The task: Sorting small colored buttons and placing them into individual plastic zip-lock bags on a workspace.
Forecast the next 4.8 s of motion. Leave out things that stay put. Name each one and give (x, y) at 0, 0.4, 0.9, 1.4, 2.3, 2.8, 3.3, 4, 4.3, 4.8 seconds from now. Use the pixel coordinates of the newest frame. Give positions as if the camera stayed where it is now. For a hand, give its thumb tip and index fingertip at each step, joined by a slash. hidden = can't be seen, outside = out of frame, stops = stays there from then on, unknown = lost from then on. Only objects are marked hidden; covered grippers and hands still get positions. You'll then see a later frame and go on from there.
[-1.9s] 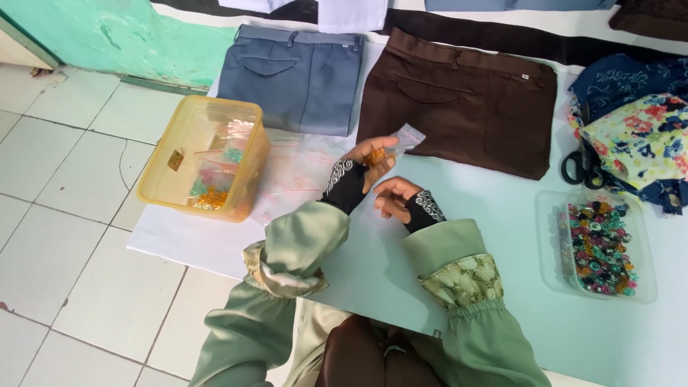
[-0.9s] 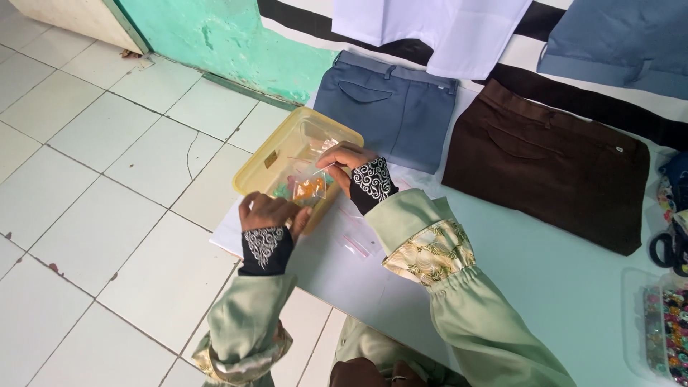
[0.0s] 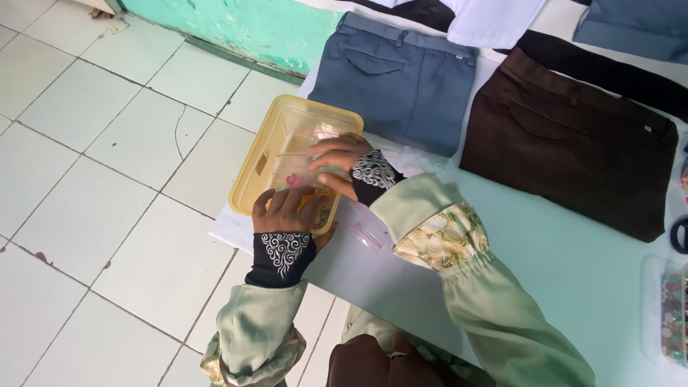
left hand: (332, 226)/(323, 200) (332, 224)/(324, 202) (329, 223)/(330, 203) (518, 268)/(521, 204) (651, 326)/(668, 319) (644, 289)/(646, 276) outside (650, 289)/(641, 285) (658, 288)/(646, 286) outside
right hand: (321, 174)/(312, 170) (373, 208)/(373, 175) (389, 229)/(397, 184) (608, 304)/(628, 271) outside outside (646, 307)/(673, 294) (675, 303)/(684, 303) outside outside

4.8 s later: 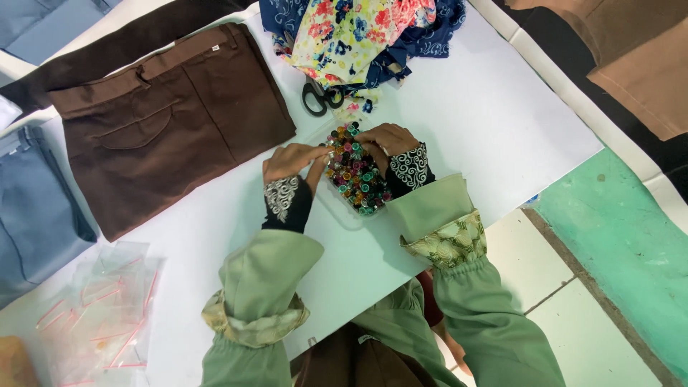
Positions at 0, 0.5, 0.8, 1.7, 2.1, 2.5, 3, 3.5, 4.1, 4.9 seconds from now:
round smoky gray button: (330, 155) (217, 228) (202, 246) (209, 244) stops
left hand: (330, 158)/(327, 148) (218, 231)/(217, 225) (196, 248)/(199, 239) (328, 163)/(337, 165) (342, 152)/(332, 168) (329, 147)/(322, 136) (319, 152)/(318, 142) stops
right hand: (371, 137)/(362, 126) (262, 239)/(256, 236) (224, 261)/(215, 260) (398, 137)/(401, 138) (364, 144)/(377, 148) (353, 130)/(358, 145) (324, 149)/(343, 144) (331, 153)/(331, 134) (325, 127)/(325, 129) (341, 143)/(346, 143)

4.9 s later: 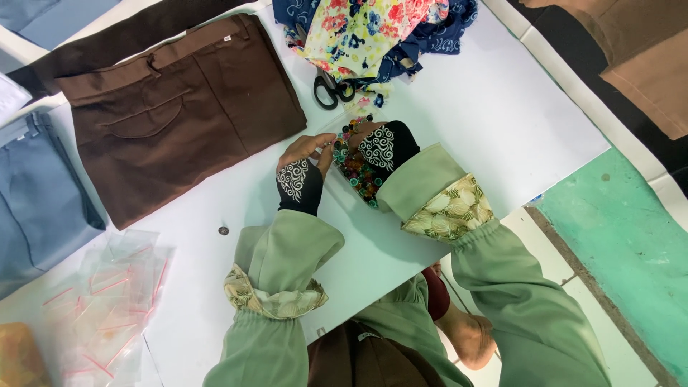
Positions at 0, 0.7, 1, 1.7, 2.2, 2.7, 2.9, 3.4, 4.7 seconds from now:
left hand: (329, 146)/(333, 134) (274, 188)/(269, 182) (216, 223)/(215, 215) (203, 218)/(209, 201) (224, 219)/(207, 196) (375, 210)/(370, 200) (371, 210)/(368, 204) (367, 208)/(369, 203) (375, 175)/(370, 179)
right hand: (353, 137)/(358, 137) (332, 167)/(333, 159) (246, 219)/(246, 214) (254, 220)/(234, 212) (252, 217)/(237, 199) (374, 200)/(384, 199) (362, 181)/(364, 179) (391, 146)/(384, 139) (382, 183)/(381, 174)

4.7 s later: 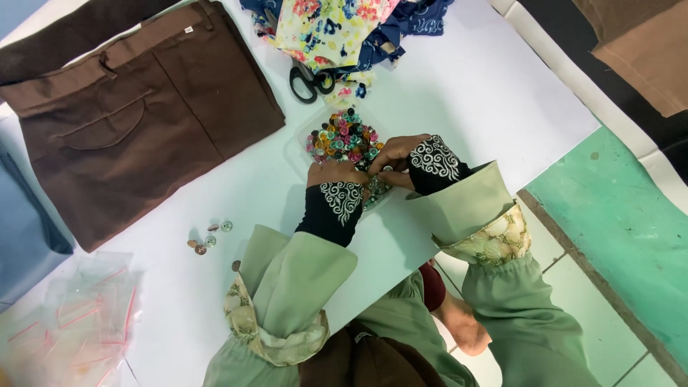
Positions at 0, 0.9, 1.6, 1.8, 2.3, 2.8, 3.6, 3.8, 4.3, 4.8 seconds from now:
round smoky gray button: (237, 266) (237, 266) (237, 266) (237, 266) (237, 266) (241, 255) stops
round smoky gray button: (227, 226) (227, 226) (227, 226) (227, 226) (227, 226) (227, 226) (227, 226) (220, 250) (204, 255) (184, 260)
round smoky gray button: (213, 227) (213, 227) (213, 227) (213, 227) (213, 227) (213, 227) (213, 227) (213, 227) (216, 220) (220, 213)
round smoky gray button: hidden hidden hidden (240, 232) (223, 235) (223, 235) (223, 235) (222, 233) (219, 227) (216, 221)
left hand: (364, 172)/(359, 177) (336, 208)/(313, 206) (192, 233)/(191, 229) (182, 231)/(187, 229) (178, 232)/(178, 228) (230, 254)/(218, 255) (166, 230)/(164, 225) (167, 230)/(166, 226) (168, 230)/(167, 226) (202, 234)/(191, 231)
right hand: (373, 180)/(370, 171) (386, 166)/(380, 162) (237, 228)/(229, 233) (248, 219)/(238, 222) (236, 233)/(228, 224) (235, 221)/(229, 221) (221, 225)/(210, 221) (210, 237)/(205, 236) (206, 235)/(201, 233) (222, 206)/(215, 206)

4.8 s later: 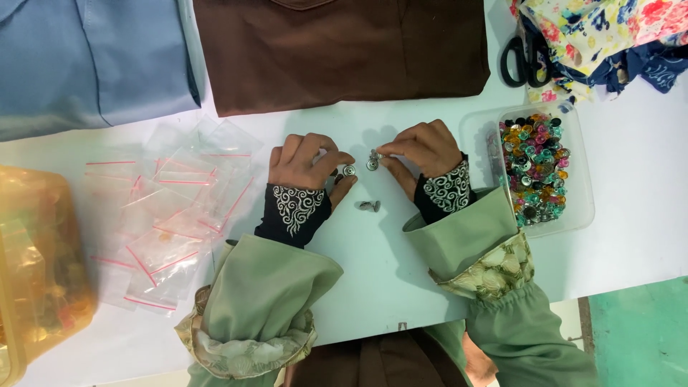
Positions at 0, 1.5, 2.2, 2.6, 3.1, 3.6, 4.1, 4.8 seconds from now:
round smoky gray button: (364, 205) (364, 205) (364, 205) (364, 195) (358, 181) stops
left hand: (352, 170)/(349, 162) (349, 159)/(346, 157) (347, 159)/(345, 151) (373, 200)/(360, 150) (347, 195)/(336, 146) (332, 178)/(329, 172) (338, 187)/(338, 189) (373, 179)/(369, 169)
right hand: (382, 151)/(379, 148) (367, 194)/(370, 186) (384, 175)/(388, 177) (387, 167)/(390, 168) (392, 175)/(397, 166) (378, 184)/(386, 184) (364, 190)/(368, 183) (364, 189)/(357, 176)

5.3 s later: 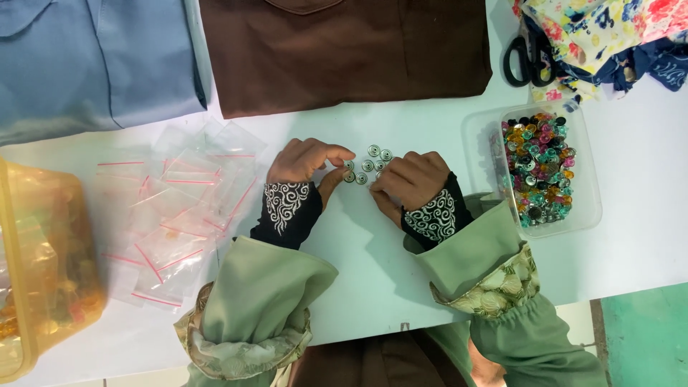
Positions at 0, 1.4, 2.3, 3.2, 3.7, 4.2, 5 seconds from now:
left hand: (351, 166)/(350, 156) (368, 184)/(357, 164) (348, 156)/(345, 146) (340, 148)/(338, 139) stops
right hand: (378, 186)/(379, 189) (386, 164)/(378, 142) (392, 155)/(376, 144) (387, 159)/(381, 152) (382, 167)/(379, 160) (383, 161)/(378, 155) (367, 176)/(368, 176)

